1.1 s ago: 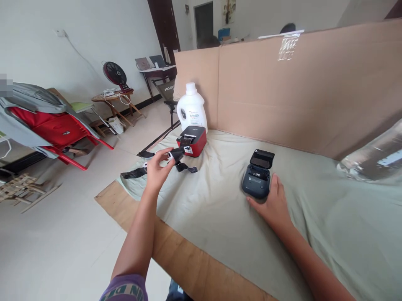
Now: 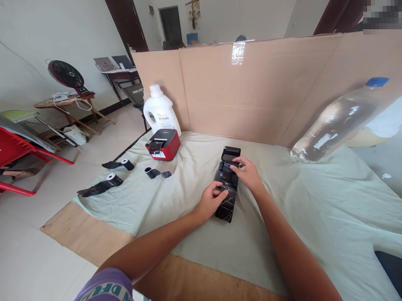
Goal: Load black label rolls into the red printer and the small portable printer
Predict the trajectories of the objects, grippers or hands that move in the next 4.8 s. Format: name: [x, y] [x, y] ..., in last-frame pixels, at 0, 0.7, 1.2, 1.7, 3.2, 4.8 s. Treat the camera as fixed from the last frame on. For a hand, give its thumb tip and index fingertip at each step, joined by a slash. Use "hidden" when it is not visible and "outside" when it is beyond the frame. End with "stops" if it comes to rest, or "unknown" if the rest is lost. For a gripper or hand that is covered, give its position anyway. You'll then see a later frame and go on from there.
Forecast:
red and black label printer: [164, 145] [164, 145] [164, 145] [164, 145] [164, 145] [229, 163]
small dark portable printer: [227, 174] [228, 174] [226, 176] [228, 175] [327, 182] [317, 179]
black label roll with white core: [229, 171] [227, 169] [227, 183] [225, 185] [334, 205] [328, 198]
black label roll with white core: [155, 146] [155, 146] [155, 146] [155, 146] [155, 146] [230, 171]
left hand: [230, 190]/[224, 188] [228, 188]/[221, 182] [226, 195]/[230, 199] [225, 196]/[230, 199] [335, 193]/[319, 173] [215, 180]/[213, 154]
right hand: [232, 166]/[232, 162] [231, 167]/[231, 166] [232, 161]/[231, 161] [231, 168]/[232, 161] [350, 180]/[335, 176] [222, 178]/[242, 156]

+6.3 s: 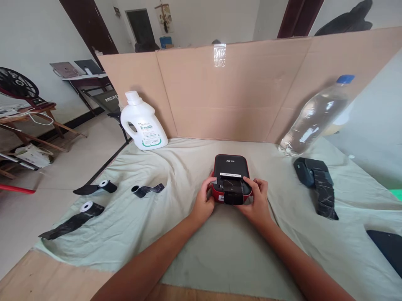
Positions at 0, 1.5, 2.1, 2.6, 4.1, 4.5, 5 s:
red and black label printer: [231, 178] [229, 177] [229, 179] [228, 186] [230, 175] [232, 177] [233, 177]
black label roll with white core: [232, 191] [233, 189] [231, 184] [193, 159] [148, 171] stops
thin black label roll: [138, 191] [138, 191] [138, 191] [138, 191] [223, 179] [229, 176] [232, 182]
left hand: [215, 199]/[217, 180] [211, 197]/[219, 179] [211, 198]/[220, 179] [212, 198]/[220, 177] [213, 194]/[220, 179] [216, 200]/[225, 184] [219, 199]/[227, 187]
right hand: [236, 197]/[243, 178] [251, 164]/[247, 153] [229, 177]/[228, 176] [197, 153]/[196, 151] [224, 172]/[223, 167] [231, 169]/[227, 167] [235, 164]/[237, 169]

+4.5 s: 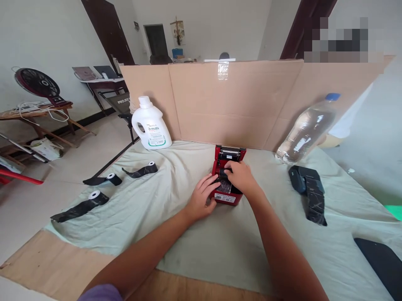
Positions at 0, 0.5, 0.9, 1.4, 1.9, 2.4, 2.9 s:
left hand: [212, 198]/[220, 183] [214, 197]/[222, 186] [214, 197]/[223, 189] [215, 194]/[216, 178] [213, 193]/[215, 177] [212, 190]/[216, 177] [211, 188]/[216, 176]
right hand: [227, 170]/[224, 169] [231, 166]/[233, 171] [245, 158]/[242, 158] [240, 175]/[239, 162] stops

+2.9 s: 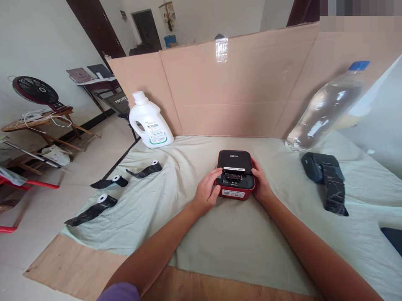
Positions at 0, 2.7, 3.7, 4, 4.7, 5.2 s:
red and black label printer: [236, 174] [160, 152] stops
small dark portable printer: [320, 167] [320, 167] [256, 173] [224, 176] [227, 181] [228, 179]
black label roll with white core: [334, 187] hidden [275, 205] [234, 209] [232, 201] [233, 199]
left hand: [218, 185]/[223, 172] [144, 151]/[148, 149] [239, 219]/[240, 195] [219, 191]/[218, 173] [223, 196]/[217, 173] [215, 201]/[218, 174]
right hand: [251, 168]/[246, 155] [161, 166]/[166, 148] [248, 175]/[259, 160] [214, 178]/[229, 164] [232, 175]/[233, 165] [235, 176]/[235, 167]

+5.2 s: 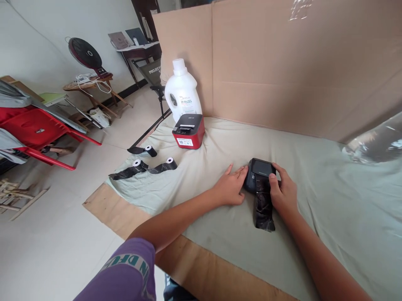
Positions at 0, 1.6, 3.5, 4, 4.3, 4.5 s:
small dark portable printer: [260, 176] [258, 181] [243, 190] [246, 169] hidden hidden
black label roll with white core: [263, 197] [265, 191] [202, 150] [162, 138] [154, 129] [161, 146]
left hand: [241, 194]/[250, 168] [255, 195]/[259, 173] [255, 197]/[251, 166] [253, 188]/[255, 171] unknown
right hand: [271, 174]/[271, 165] [285, 173]/[280, 161] [209, 140]/[211, 147] [161, 126]/[167, 132] [154, 130]/[154, 123] [165, 148]/[160, 145]

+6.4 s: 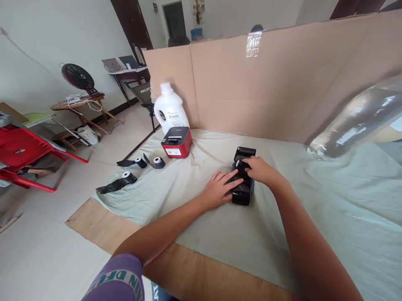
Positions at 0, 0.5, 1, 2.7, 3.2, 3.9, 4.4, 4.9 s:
red and black label printer: [177, 142] [177, 142] [177, 142] [177, 142] [177, 142] [202, 140] [250, 172] [247, 174]
small dark portable printer: [243, 171] [243, 171] [241, 178] [351, 182] [345, 179] stops
black label roll with white core: [242, 169] [243, 171] [242, 185] [364, 189] [363, 192] stops
left hand: [232, 193]/[242, 180] [234, 191]/[242, 183] [232, 188]/[244, 186] [344, 198]/[337, 166] [178, 130]/[172, 123] [187, 134]/[192, 138] [234, 170]/[234, 162] [231, 177]/[234, 169]
right hand: [248, 169]/[240, 165] [244, 163]/[240, 160] [244, 168]/[239, 166] [388, 177]/[365, 172] [272, 152]/[275, 140] [198, 149]/[218, 136] [251, 188]/[269, 168] [249, 190]/[270, 171]

